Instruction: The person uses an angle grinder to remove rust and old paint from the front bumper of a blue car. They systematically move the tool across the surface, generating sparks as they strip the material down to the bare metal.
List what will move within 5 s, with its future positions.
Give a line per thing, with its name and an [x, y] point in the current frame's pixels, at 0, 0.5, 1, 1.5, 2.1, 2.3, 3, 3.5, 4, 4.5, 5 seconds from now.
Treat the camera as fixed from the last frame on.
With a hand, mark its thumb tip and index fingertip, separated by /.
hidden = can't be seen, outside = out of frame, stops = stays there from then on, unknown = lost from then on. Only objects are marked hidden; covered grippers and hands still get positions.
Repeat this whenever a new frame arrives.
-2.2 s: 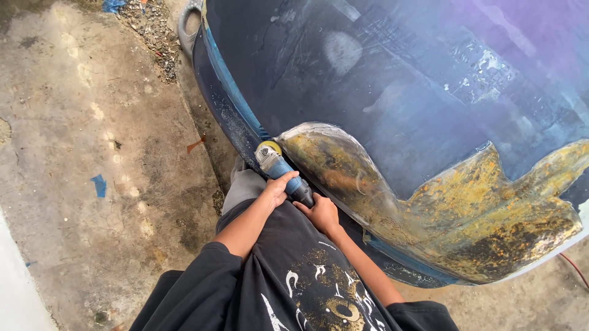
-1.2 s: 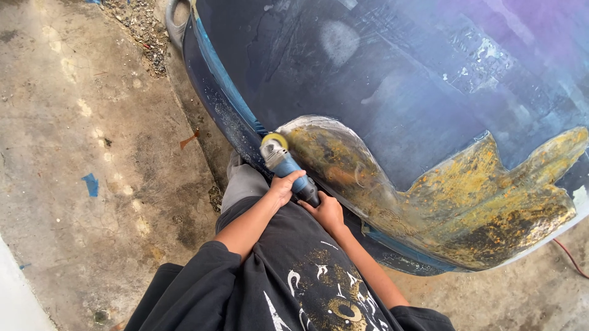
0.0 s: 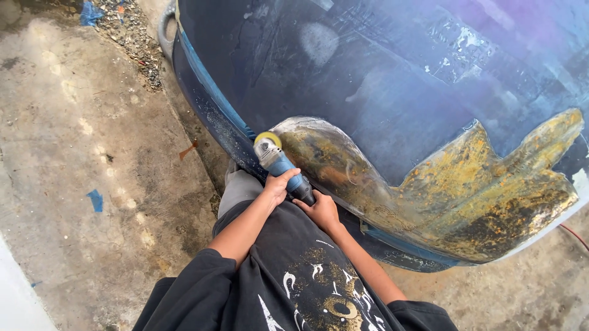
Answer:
blue angle grinder with yellow disc: [282, 166] [297, 163] [310, 161] [283, 160] [336, 192] [334, 189] [329, 176] [329, 175] [327, 174] [335, 181] [334, 187]
left hand: [304, 168]/[285, 166] [320, 168]/[299, 161] [331, 172]/[306, 160] [304, 173]/[278, 158] [335, 214]/[331, 188] [332, 210]/[328, 185] [335, 199]/[327, 174] [336, 199]/[327, 173] [335, 200]/[327, 174] [341, 208]/[335, 180] [339, 213]/[334, 185]
right hand: [294, 201]/[309, 201] [303, 199]/[317, 201] [308, 198]/[318, 203] [279, 198]/[288, 203] [302, 206]/[292, 217] [299, 204]/[292, 215] [297, 196]/[294, 208] [296, 195]/[293, 204] [295, 194]/[291, 202] [299, 196]/[295, 203] [297, 200]/[292, 206]

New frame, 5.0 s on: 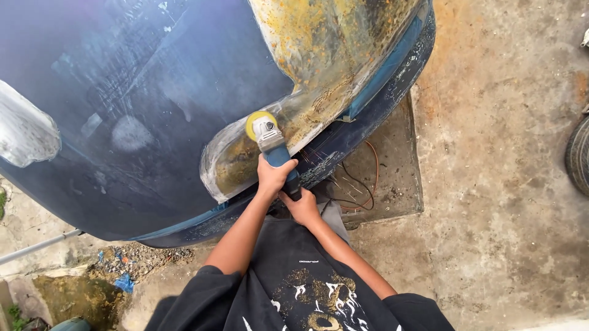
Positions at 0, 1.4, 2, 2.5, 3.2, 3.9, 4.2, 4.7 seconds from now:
blue angle grinder with yellow disc: [275, 154] [292, 145] [293, 139] [301, 142] [319, 126] [288, 148] [306, 152] [260, 182]
left hand: [297, 160]/[273, 153] [315, 154]/[290, 146] [317, 146]/[292, 140] [329, 139]/[306, 141] [346, 118]/[321, 124] [309, 147]/[287, 151] [320, 169]/[305, 160] [291, 223]/[265, 201]
right hand: [280, 193]/[286, 197] [293, 186]/[299, 194] [295, 179]/[303, 187] [315, 178]/[324, 183] [336, 164]/[352, 168] [301, 188]/[314, 174] [307, 187]/[318, 175] [268, 217]/[271, 205]

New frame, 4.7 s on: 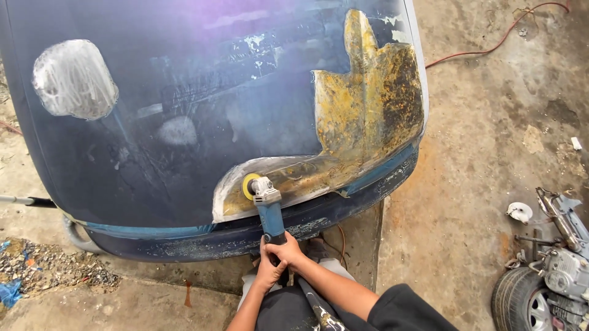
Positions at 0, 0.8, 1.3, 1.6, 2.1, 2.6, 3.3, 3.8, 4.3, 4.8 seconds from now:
blue angle grinder with yellow disc: [270, 214] [350, 198] [281, 213] [312, 209] [281, 215] [315, 205] [277, 218] [332, 205] [287, 212] [320, 208]
left hand: [287, 260]/[262, 235] [355, 246]/[343, 244] [316, 255]/[310, 257] [317, 262]/[310, 257] [298, 266]/[296, 267] [328, 256]/[321, 254] [297, 266]/[296, 270] [335, 254]/[323, 248] [315, 259]/[308, 257] [323, 257]/[317, 256]
right hand: [267, 248]/[270, 238] [330, 228]/[333, 226] [289, 252]/[292, 237] [294, 246]/[299, 240] [277, 255]/[283, 245] [304, 242]/[310, 235] [278, 258]/[288, 241] [312, 235]/[330, 223] [287, 252]/[299, 229] [307, 241]/[326, 228]

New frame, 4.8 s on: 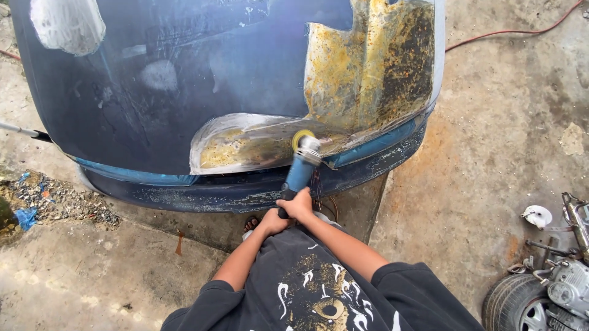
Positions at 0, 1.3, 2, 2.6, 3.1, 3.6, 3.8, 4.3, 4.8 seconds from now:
blue angle grinder with yellow disc: [299, 172] [256, 168] [254, 170] [317, 171] [248, 170] [301, 168] [267, 165] [292, 166] [294, 160]
left hand: [296, 220]/[291, 219] [292, 211]/[286, 215] [298, 213]/[294, 215] [311, 218]/[303, 219] [282, 218]/[278, 222] [295, 214]/[290, 217] [279, 216]/[275, 221] [289, 214]/[285, 218] [300, 210]/[295, 213]
right hand: [277, 201]/[301, 192] [249, 198]/[268, 183] [250, 201]/[267, 184] [294, 188]/[316, 188] [245, 201]/[262, 185] [279, 189]/[302, 187] [253, 192]/[275, 182] [272, 187]/[296, 183] [277, 185]/[298, 178]

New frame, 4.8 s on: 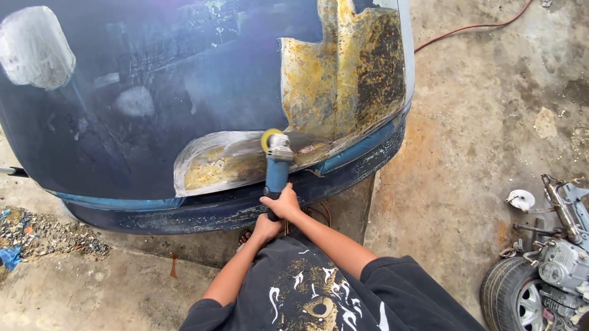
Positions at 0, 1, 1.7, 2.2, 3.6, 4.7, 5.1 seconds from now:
blue angle grinder with yellow disc: [277, 172] [274, 172] [300, 172] [251, 179] [206, 183] [243, 175] [240, 172]
left hand: [288, 220]/[283, 224] [298, 222]/[295, 225] [305, 218]/[304, 224] [297, 216]/[296, 221] [242, 232]/[240, 233] [253, 222]/[254, 224] [254, 219]/[256, 219]
right hand: [262, 199]/[283, 189] [269, 201]/[286, 189] [287, 195]/[306, 188] [256, 208]/[267, 189] [191, 215]/[215, 200] [226, 204]/[250, 194] [227, 204]/[250, 190]

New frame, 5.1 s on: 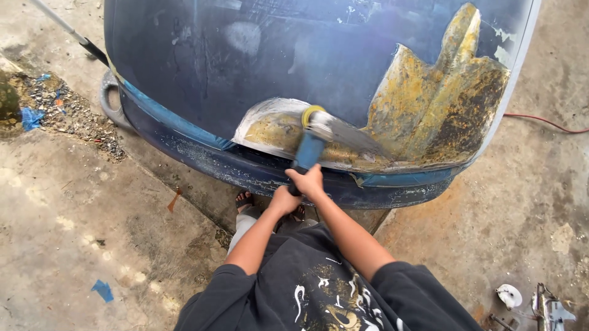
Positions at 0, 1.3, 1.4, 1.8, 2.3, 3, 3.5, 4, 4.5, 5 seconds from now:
blue angle grinder with yellow disc: [308, 149] [251, 149] [267, 150] [275, 150] [290, 158] [267, 147] [279, 156] [279, 159] [319, 169] [281, 159]
left hand: [299, 198]/[298, 198] [244, 197]/[240, 204] [255, 197]/[252, 202] [266, 197]/[263, 201] [278, 204]/[274, 209] [256, 197]/[252, 199] [269, 203]/[265, 208] [267, 207]/[261, 212] [304, 223]/[303, 226] [299, 159]/[281, 167]
right hand: [286, 172]/[308, 170] [227, 172]/[253, 168] [243, 170]/[267, 170] [251, 171]/[277, 170] [266, 177]/[292, 177] [237, 167]/[266, 168] [255, 176]/[280, 175] [253, 178]/[278, 178] [289, 197]/[304, 195] [302, 196]/[303, 183]

